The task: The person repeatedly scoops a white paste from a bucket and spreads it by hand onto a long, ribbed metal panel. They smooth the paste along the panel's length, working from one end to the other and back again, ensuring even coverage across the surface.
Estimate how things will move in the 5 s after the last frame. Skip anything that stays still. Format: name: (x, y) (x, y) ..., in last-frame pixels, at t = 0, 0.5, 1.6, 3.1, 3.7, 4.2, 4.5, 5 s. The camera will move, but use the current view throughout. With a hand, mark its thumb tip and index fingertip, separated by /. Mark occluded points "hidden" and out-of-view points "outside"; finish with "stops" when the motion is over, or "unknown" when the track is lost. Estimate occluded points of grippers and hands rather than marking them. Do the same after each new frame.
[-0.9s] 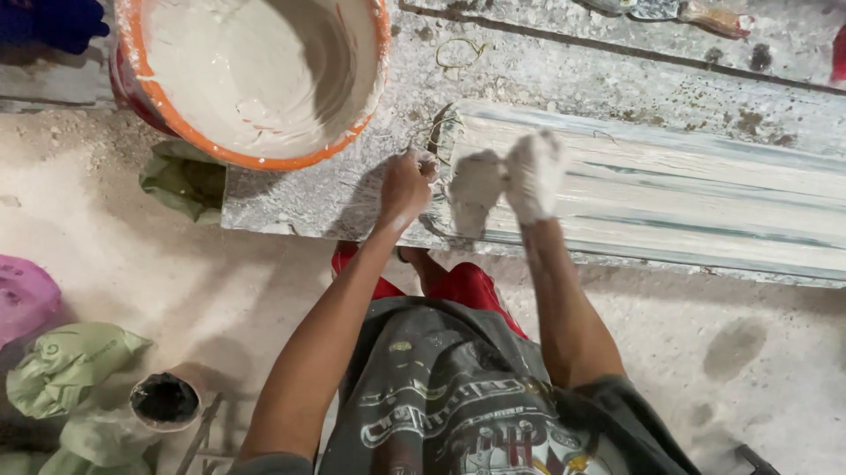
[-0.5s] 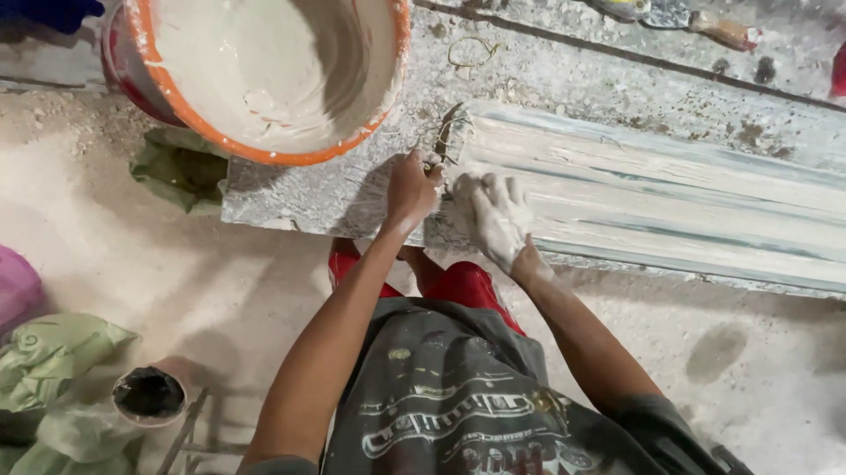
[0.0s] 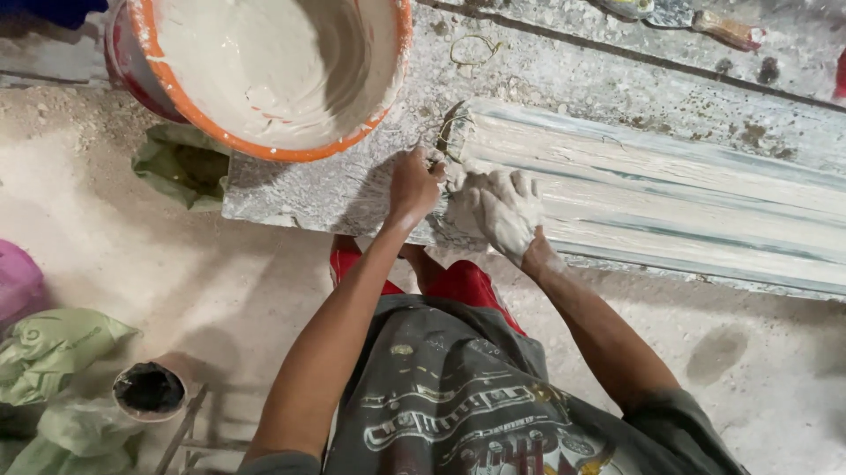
thin yellow wire loop: (472, 50) (472, 50) (517, 55) (416, 215) (464, 211) (458, 212) (458, 210) (444, 200)
left hand: (443, 166)/(427, 157) (435, 166)/(428, 164) (516, 70)/(508, 37) (416, 220)/(410, 208) (445, 208)/(433, 203) (462, 213)/(425, 193) (460, 212)/(423, 192) (445, 206)/(422, 195)
right hand: (476, 200)/(482, 196) (478, 203)/(526, 155) (608, 219)/(610, 227) (431, 208)/(435, 207) (490, 214)/(495, 218) (481, 218)/(489, 218) (503, 219)/(509, 223) (462, 216)/(492, 187)

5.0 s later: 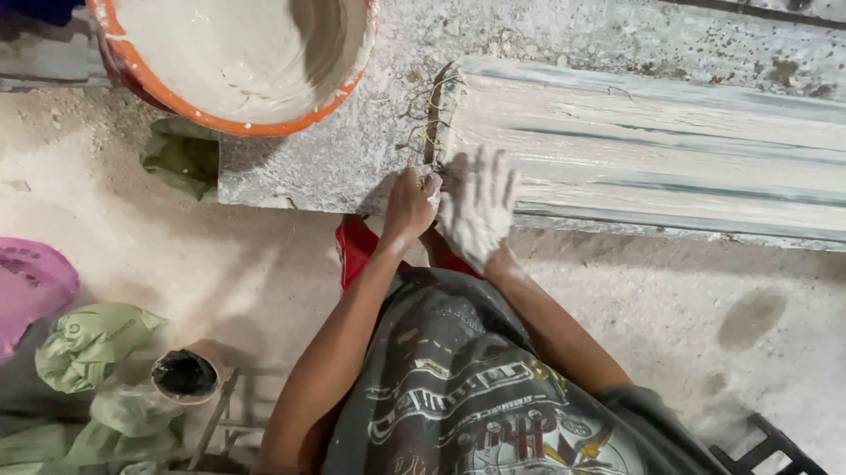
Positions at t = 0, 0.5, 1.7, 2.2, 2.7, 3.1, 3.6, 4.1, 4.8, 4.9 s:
left hand: (439, 178)/(416, 171) (427, 171)/(420, 173) (410, 176)/(406, 164) (401, 164)/(388, 150) (441, 161)/(424, 153) (478, 174)/(468, 168) (445, 208)/(430, 212) (515, 147)/(504, 136) (641, 160)/(615, 135) (633, 182)/(610, 161)
right hand: (456, 185)/(483, 152) (595, 196)/(658, 153) (589, 191)/(629, 149) (675, 140)/(683, 149) (613, 112)/(648, 75) (570, 124)/(574, 106) outside (784, 3)/(800, 9) outside outside

